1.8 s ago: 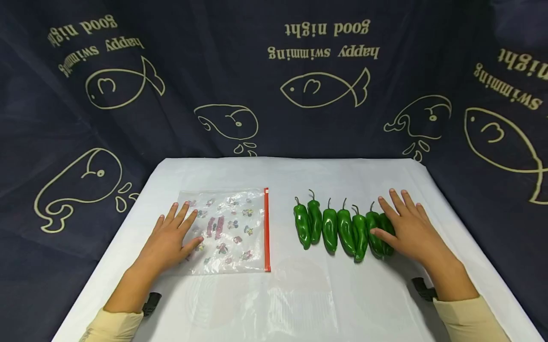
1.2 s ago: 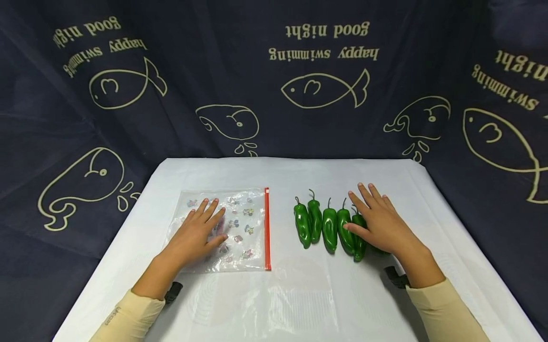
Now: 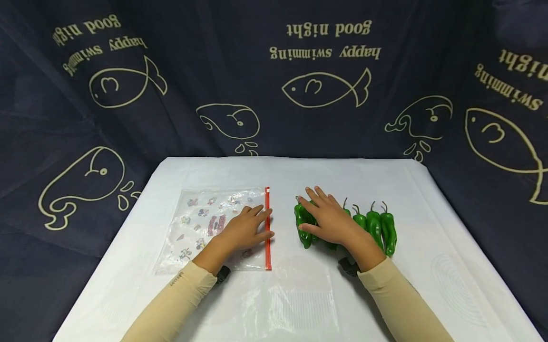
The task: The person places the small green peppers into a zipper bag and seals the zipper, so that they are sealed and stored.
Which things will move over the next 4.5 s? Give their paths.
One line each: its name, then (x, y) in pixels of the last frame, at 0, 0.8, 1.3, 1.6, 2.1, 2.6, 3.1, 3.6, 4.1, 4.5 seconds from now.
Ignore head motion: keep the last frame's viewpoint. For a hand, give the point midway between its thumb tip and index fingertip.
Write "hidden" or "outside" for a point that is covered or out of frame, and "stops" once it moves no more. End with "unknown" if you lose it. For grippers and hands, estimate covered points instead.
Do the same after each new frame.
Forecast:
left hand: (273, 223) (266, 226) (264, 227) (263, 227) (263, 227) (264, 229) (263, 228) (264, 227) (258, 225) (247, 218)

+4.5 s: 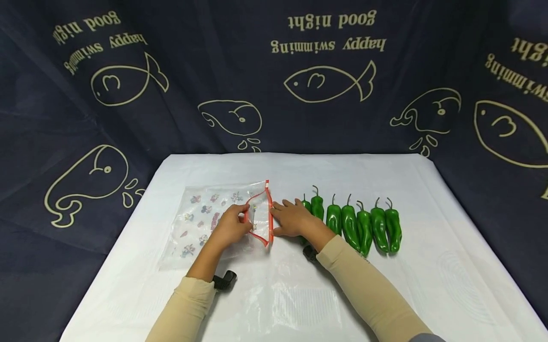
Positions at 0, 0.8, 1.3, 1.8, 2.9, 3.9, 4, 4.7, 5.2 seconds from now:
small green pepper: (307, 208) (307, 208) (307, 208) (307, 208) (294, 222) (288, 220) (286, 219) (287, 212) (278, 205)
left hand: (250, 216) (234, 199) (235, 201) (242, 205) (239, 207) (239, 206) (239, 206) (240, 208) (244, 210)

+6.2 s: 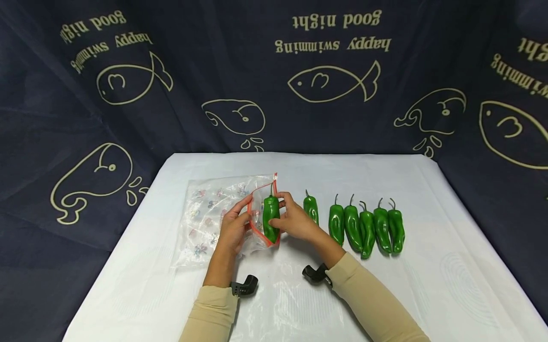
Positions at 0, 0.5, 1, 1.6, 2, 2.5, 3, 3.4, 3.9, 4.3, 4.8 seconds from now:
small green pepper: (312, 212) (312, 212) (312, 212) (312, 212) (312, 212) (312, 212) (312, 218) (309, 214) (302, 211) (294, 209) (281, 220)
right hand: (271, 209) (271, 209) (272, 212) (277, 210) (296, 200) (308, 198) (309, 203) (308, 200) (301, 198) (295, 199) (284, 210)

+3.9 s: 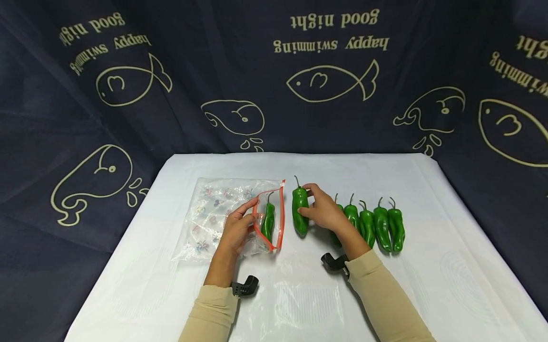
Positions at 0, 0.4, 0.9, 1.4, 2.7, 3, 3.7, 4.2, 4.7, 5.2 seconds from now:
small green pepper: (301, 211) (292, 209) (280, 221) (277, 223) (269, 226) stops
small green pepper: (337, 237) (337, 237) (337, 237) (337, 237) (337, 237) (337, 237) (337, 237) (336, 227) (333, 226) (330, 226)
right hand: (301, 198) (295, 199) (284, 210) (280, 213) (278, 217) (283, 213) (328, 206) (335, 210) (333, 209) (326, 213)

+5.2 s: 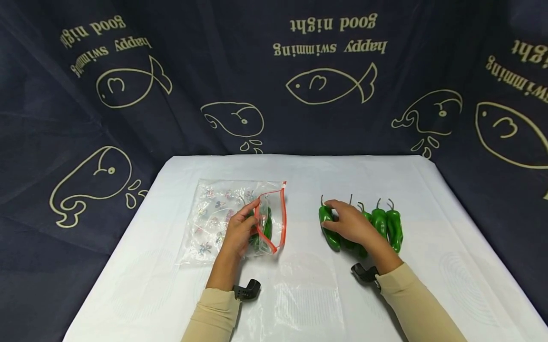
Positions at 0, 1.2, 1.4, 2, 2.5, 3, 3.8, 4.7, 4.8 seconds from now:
small green pepper: (329, 227) (321, 220) (319, 219) (300, 212) (283, 220) (278, 225) (270, 223) stops
right hand: (326, 214) (321, 208) (319, 207) (307, 202) (288, 209) (280, 215) (278, 218) (308, 207) (314, 206)

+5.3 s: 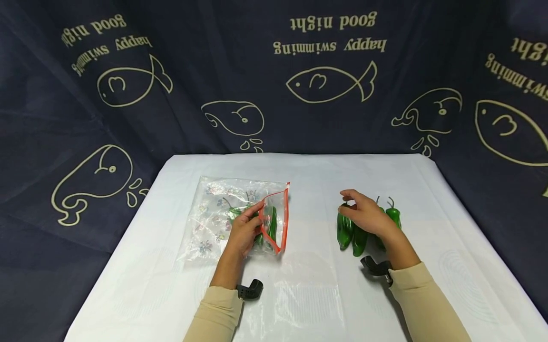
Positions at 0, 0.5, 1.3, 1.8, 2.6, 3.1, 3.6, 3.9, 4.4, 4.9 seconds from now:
small green pepper: (344, 228) (345, 227) (336, 227) (333, 227) (304, 219) (284, 221) (280, 229) (279, 226) (275, 227) (269, 227)
right hand: (341, 201) (346, 205) (332, 214) (328, 214) (305, 206) (287, 208) (281, 216) (282, 214) (283, 216) (278, 218)

